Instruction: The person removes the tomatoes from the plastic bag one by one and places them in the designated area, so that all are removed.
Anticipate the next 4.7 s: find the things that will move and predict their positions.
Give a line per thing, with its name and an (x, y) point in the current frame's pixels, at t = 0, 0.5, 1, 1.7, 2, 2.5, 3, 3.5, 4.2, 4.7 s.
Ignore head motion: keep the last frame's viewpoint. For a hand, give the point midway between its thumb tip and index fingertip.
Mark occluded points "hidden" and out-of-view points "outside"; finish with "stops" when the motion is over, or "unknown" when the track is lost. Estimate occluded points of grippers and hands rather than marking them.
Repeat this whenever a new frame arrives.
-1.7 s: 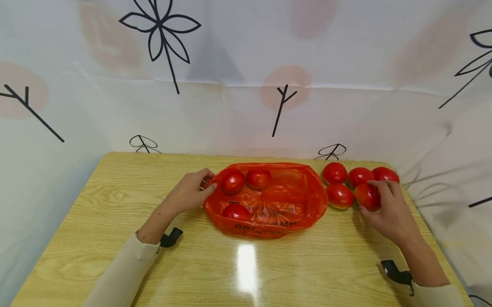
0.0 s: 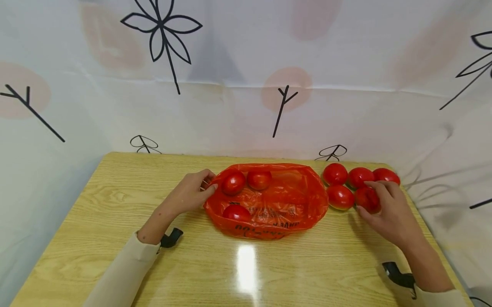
right hand: (371, 198) (358, 198) (343, 196) (336, 194) (327, 193) (309, 192) (293, 196) (276, 199) (264, 204) (252, 212)

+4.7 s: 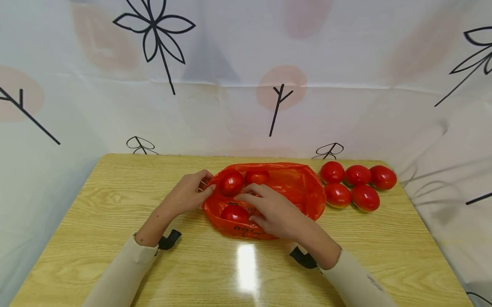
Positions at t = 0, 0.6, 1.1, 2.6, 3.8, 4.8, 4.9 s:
red tomato: (235, 216) (233, 218) (237, 221) (265, 192) (313, 180) (349, 184) (352, 184)
left hand: (222, 186) (222, 186) (222, 185) (215, 185) (210, 181) stops
right hand: (249, 211) (239, 224) (240, 225) (272, 195) (322, 185) (358, 188) (362, 188)

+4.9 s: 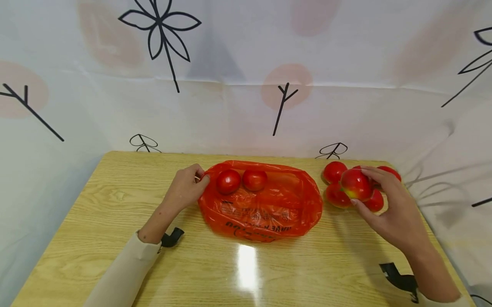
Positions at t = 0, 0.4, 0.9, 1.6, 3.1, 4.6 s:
red tomato: (356, 184) (366, 187) (379, 190) (398, 191) (401, 200) (396, 202)
right hand: (365, 188) (375, 191) (389, 195) (408, 194) (410, 202) (405, 201)

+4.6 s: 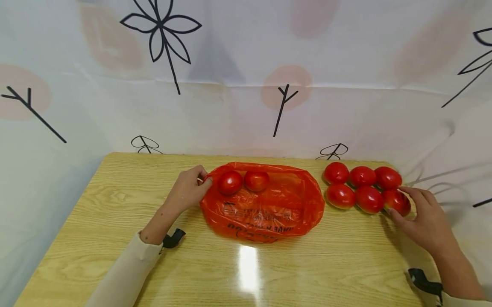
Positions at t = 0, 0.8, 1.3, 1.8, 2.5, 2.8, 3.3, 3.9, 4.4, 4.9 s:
right hand: (405, 201) (381, 191) (369, 186) (358, 183) (344, 179) (338, 178) (328, 176) (318, 178) (307, 179) (292, 181)

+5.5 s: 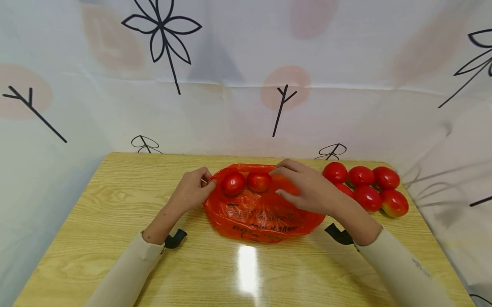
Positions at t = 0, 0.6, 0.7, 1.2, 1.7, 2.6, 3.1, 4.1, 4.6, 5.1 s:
red tomato: (259, 181) (259, 181) (259, 181) (258, 181) (258, 182) (257, 184) (258, 187) (265, 187) (274, 186) (285, 186)
right hand: (281, 185) (269, 187) (268, 187) (266, 188) (263, 188) (261, 185) (262, 190) (269, 191) (277, 189) (290, 189)

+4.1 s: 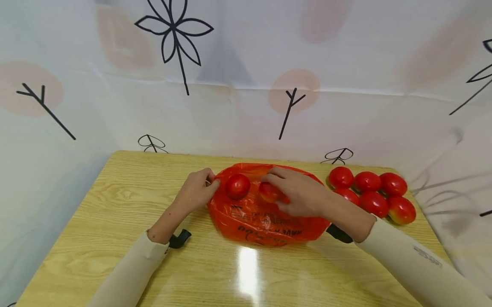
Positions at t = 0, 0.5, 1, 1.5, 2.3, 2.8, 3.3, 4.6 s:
red tomato: (271, 189) (280, 189) (292, 190) (305, 194) (339, 205) (349, 212) (354, 221) (350, 226)
right hand: (275, 194) (284, 192) (297, 192) (311, 196) (345, 208) (355, 215) (359, 224) (356, 230)

